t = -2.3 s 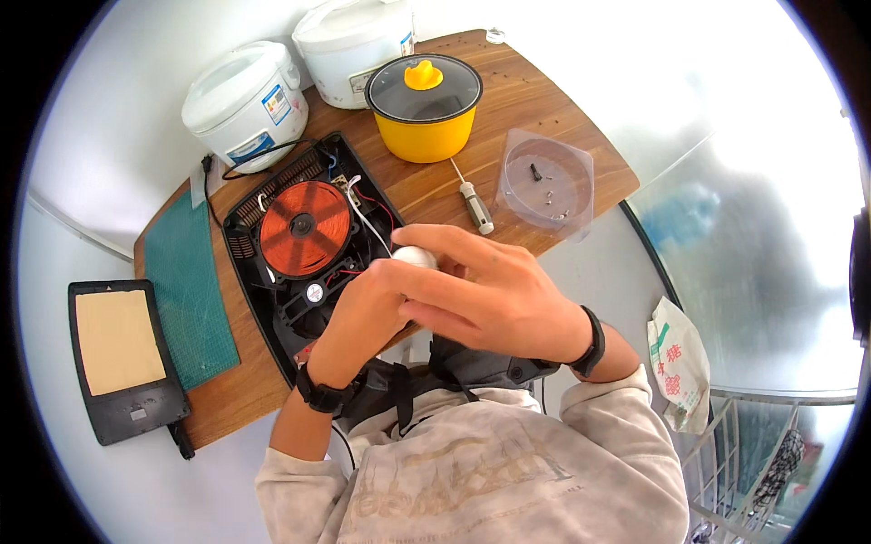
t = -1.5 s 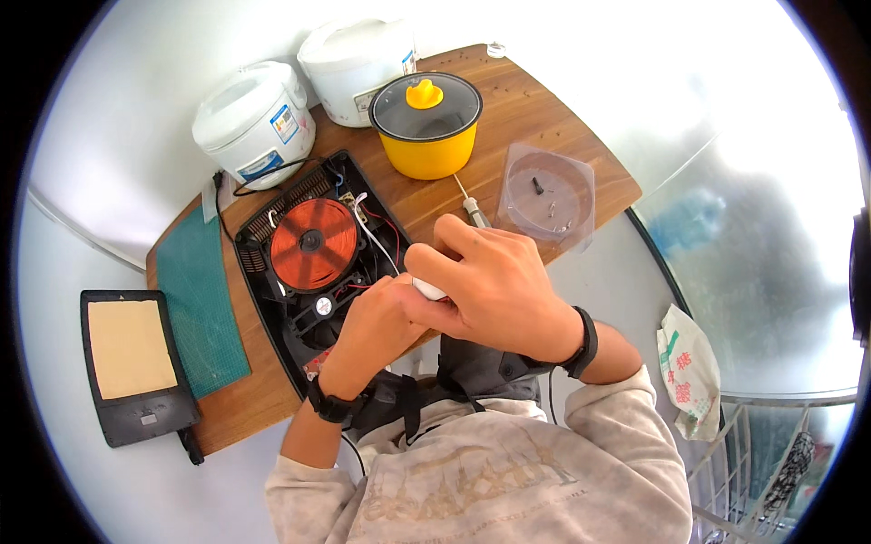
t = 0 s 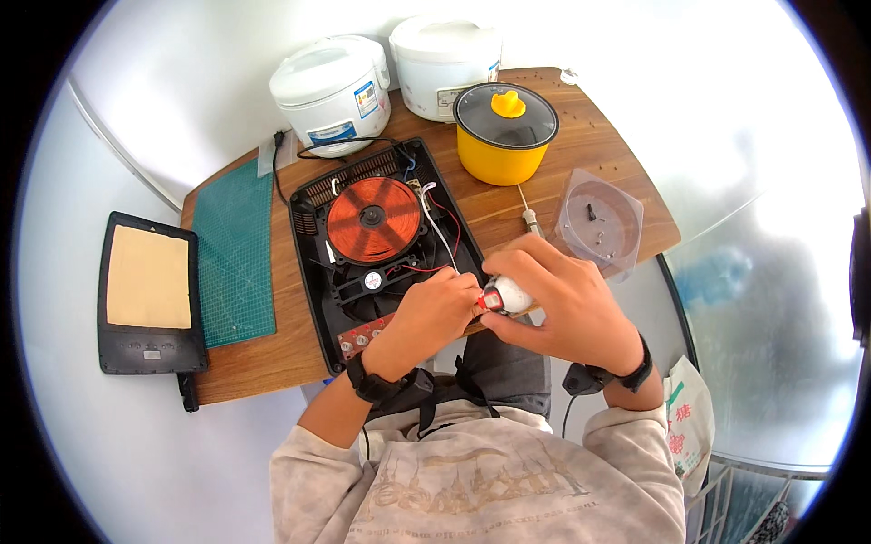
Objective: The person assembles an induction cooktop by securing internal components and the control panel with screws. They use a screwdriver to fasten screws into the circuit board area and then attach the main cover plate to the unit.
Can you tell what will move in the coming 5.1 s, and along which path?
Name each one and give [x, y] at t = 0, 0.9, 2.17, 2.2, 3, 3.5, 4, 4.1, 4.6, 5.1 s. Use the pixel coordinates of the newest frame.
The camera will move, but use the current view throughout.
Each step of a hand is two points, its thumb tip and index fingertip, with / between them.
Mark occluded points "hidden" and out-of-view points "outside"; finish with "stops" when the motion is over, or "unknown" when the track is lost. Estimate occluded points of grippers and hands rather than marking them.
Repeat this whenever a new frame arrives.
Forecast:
red and white flag-pattern screwdriver: [501, 295] [549, 265] [503, 249] stops
black cooktop cover plate with blue ring: [150, 292] [150, 292] [145, 300] [144, 302] [148, 300] [138, 298] [115, 295] [123, 288] [252, 316] [339, 314]
left hand: [475, 309]/[475, 303] [466, 331]/[474, 308] [150, 371]/[152, 367] [149, 367]/[152, 362] [142, 339]/[145, 338] [126, 356]/[128, 355] [111, 378]/[108, 375] [122, 378]/[116, 376] [289, 366]/[287, 347] [389, 390]/[406, 368]
right hand: [487, 319]/[496, 277] [550, 285]/[569, 275] [531, 272]/[538, 247] [531, 272]/[537, 247] [533, 272]/[538, 248] [530, 273]/[534, 248] [544, 269]/[552, 241] [543, 266]/[550, 238] [508, 200]/[443, 188] [493, 273]/[497, 230]

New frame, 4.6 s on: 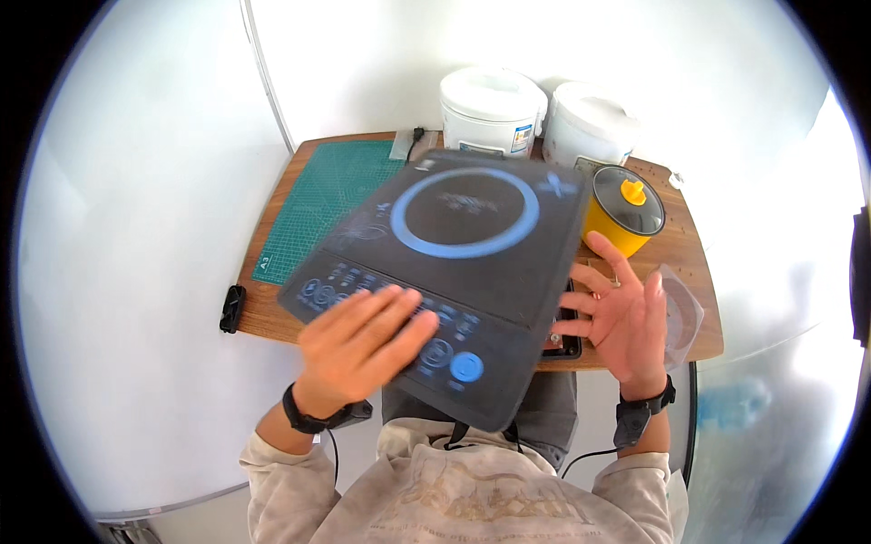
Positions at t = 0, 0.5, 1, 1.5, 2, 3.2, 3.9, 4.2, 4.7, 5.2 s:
black cooktop cover plate with blue ring: [442, 272] [488, 305] [497, 309] [508, 270] [500, 268] [493, 268] [502, 271] [505, 272] [512, 267] [523, 262]
left hand: [412, 331]/[423, 314] [474, 387]/[500, 373] [371, 325]/[375, 310] [411, 297]/[416, 292] [435, 289]/[421, 290] [425, 294]/[415, 283] [421, 307]/[412, 281] [421, 321]/[414, 291] [437, 338]/[426, 311] [471, 349]/[473, 312]
right hand: [638, 270]/[583, 242] [588, 323]/[600, 291] [588, 326]/[602, 301] [574, 281]/[581, 245] [579, 277]/[582, 239] [571, 277]/[569, 260] [572, 292]/[570, 294] [571, 316]/[563, 323] [595, 306]/[586, 303] [619, 309]/[612, 284]

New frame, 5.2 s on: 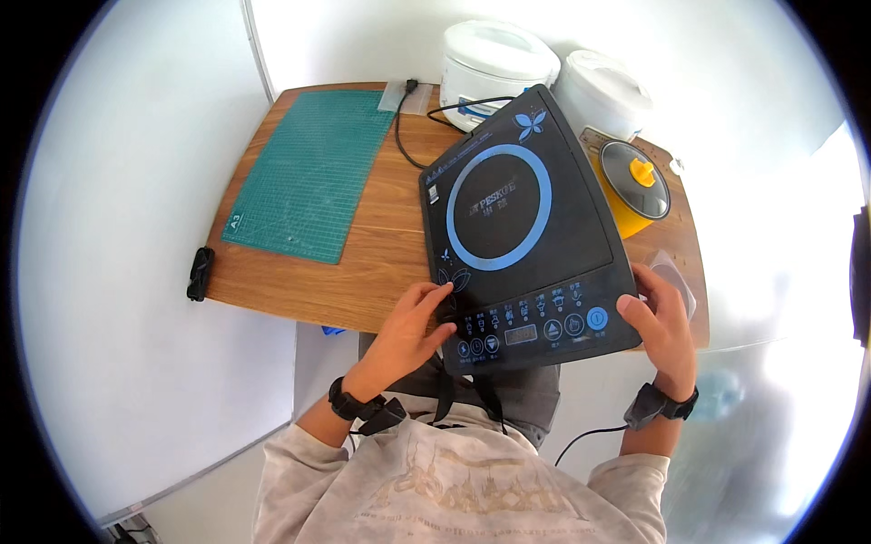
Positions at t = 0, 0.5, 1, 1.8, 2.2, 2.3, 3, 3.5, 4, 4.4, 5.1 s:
black cooktop cover plate with blue ring: [517, 235] [497, 224] hidden hidden hidden hidden hidden hidden hidden hidden hidden
black induction cooktop base: hidden [554, 204] [420, 249] [429, 260] [443, 259] [453, 258] [462, 246] [466, 250] [463, 253] [468, 251] [461, 244]
left hand: [450, 325]/[454, 284] [462, 281]/[472, 255] [316, 222]/[371, 223] [347, 248]/[359, 249] [369, 255]/[378, 262] [376, 247]/[381, 252] [403, 235]/[385, 224] [396, 241]/[380, 213] [372, 279]/[368, 252] [362, 313]/[362, 278] [355, 340]/[350, 289]
right hand: [623, 300]/[614, 268] [574, 312]/[594, 244] [401, 371]/[388, 321] [517, 351]/[525, 297] [523, 352]/[524, 311] [525, 355]/[525, 317] [511, 356]/[512, 322] [543, 345]/[545, 317] [537, 353]/[540, 335] [531, 362]/[544, 320] [527, 350]/[539, 311]

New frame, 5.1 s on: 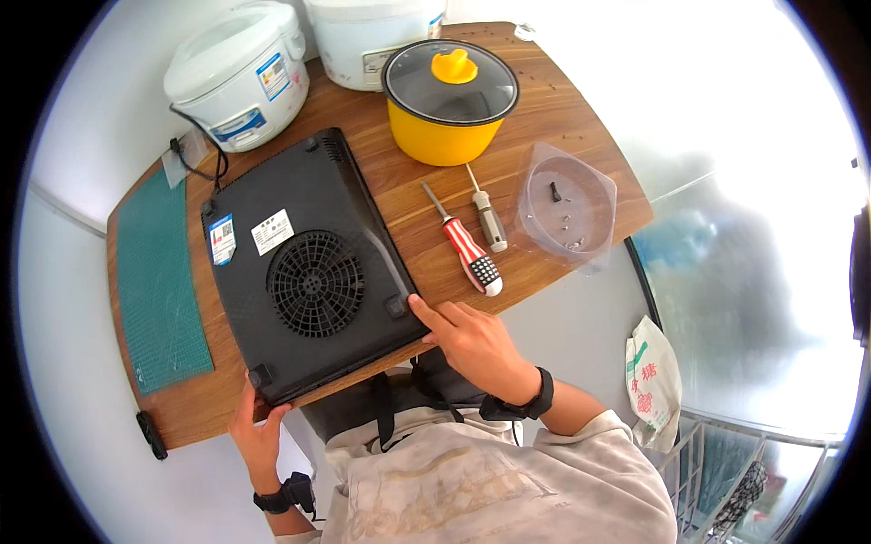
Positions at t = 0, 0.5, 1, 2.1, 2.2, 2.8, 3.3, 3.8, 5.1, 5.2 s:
small silver screw: hidden hidden [567, 227] [429, 315] [425, 323] stops
left hand: [285, 409]/[249, 371] [280, 412]/[248, 378] [277, 416]/[247, 381] [292, 406]/[255, 368] [294, 405]/[255, 368] [295, 405]/[255, 368] [296, 404]/[255, 367] [291, 404]/[254, 368] [392, 333]/[396, 312] [392, 332]/[396, 308]
right hand: [429, 339]/[414, 298] [604, 207]/[601, 199] [573, 226]/[567, 224] [440, 316]/[438, 305] [437, 321]/[438, 311] [438, 326]/[436, 317] [444, 334]/[434, 324] [443, 332]/[439, 326] [619, 240]/[619, 230] [622, 235]/[621, 225]

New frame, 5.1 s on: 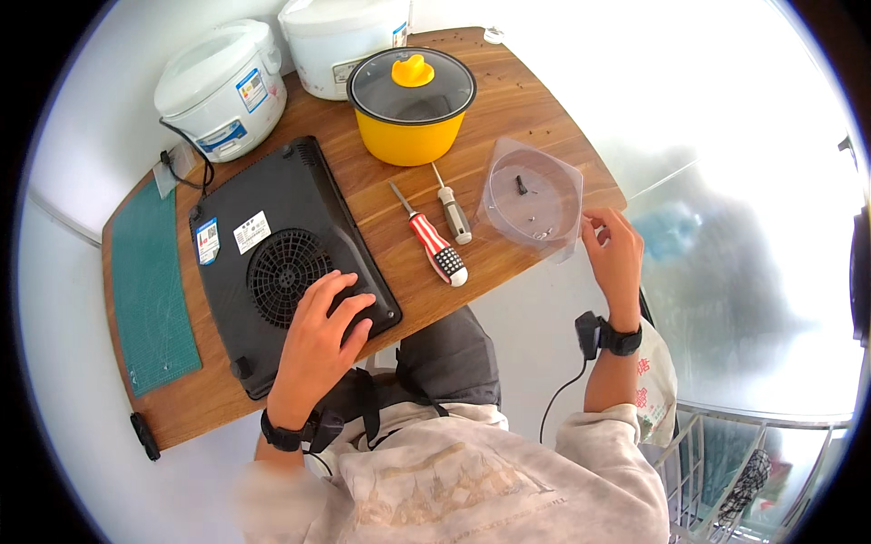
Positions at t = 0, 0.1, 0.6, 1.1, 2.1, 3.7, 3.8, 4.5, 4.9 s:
red and white flag-pattern screwdriver: [431, 241] [431, 241] [431, 241] [431, 241] [428, 241] [434, 313] [434, 313] [410, 319] [360, 328]
left hand: [362, 324]/[365, 303] [363, 323]/[366, 300] [360, 327]/[365, 301] [361, 326]/[362, 302] [374, 329]/[373, 297] [383, 324]/[381, 298] stops
right hand: [586, 227]/[586, 217] [590, 222]/[589, 213] [552, 234]/[557, 230] [546, 230]/[543, 226] [441, 293]/[455, 251] [459, 316]/[465, 287] [459, 316]/[464, 288] [439, 321]/[446, 294] [411, 343]/[370, 324]

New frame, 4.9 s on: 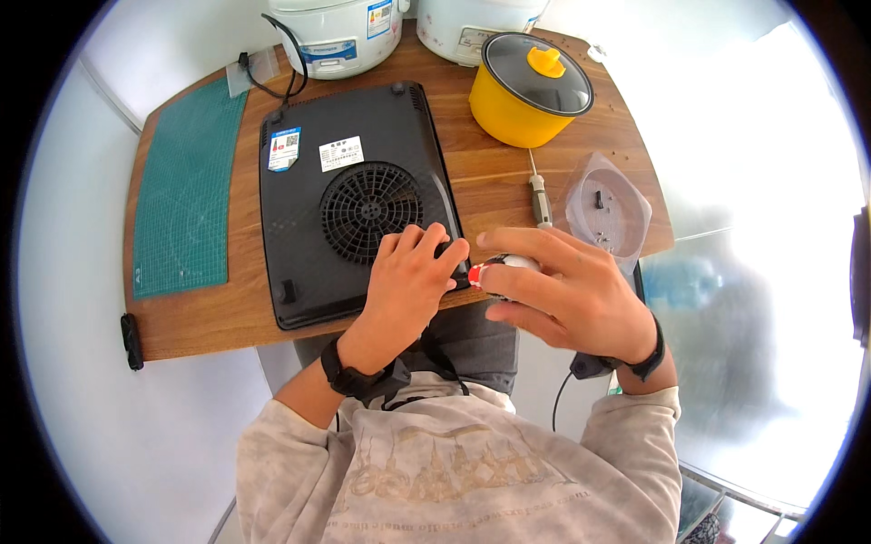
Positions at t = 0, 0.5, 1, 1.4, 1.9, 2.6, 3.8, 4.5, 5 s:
red and white flag-pattern screwdriver: [493, 273] [520, 261] [491, 269] [495, 266] [495, 265] [514, 258] [496, 263] [522, 266] [528, 267]
left hand: [449, 282]/[460, 253] [450, 282]/[462, 252] [480, 299]/[486, 255] [488, 289]/[494, 250] [490, 296]/[496, 258] [484, 295]/[491, 256] [458, 289]/[473, 260] stops
right hand: [512, 305]/[491, 274] [511, 246]/[568, 252] [473, 245]/[541, 262] [485, 271]/[494, 249] [487, 289]/[504, 254] [507, 269]/[536, 239] [511, 293]/[513, 252] [533, 272]/[546, 235] [530, 267]/[556, 235]

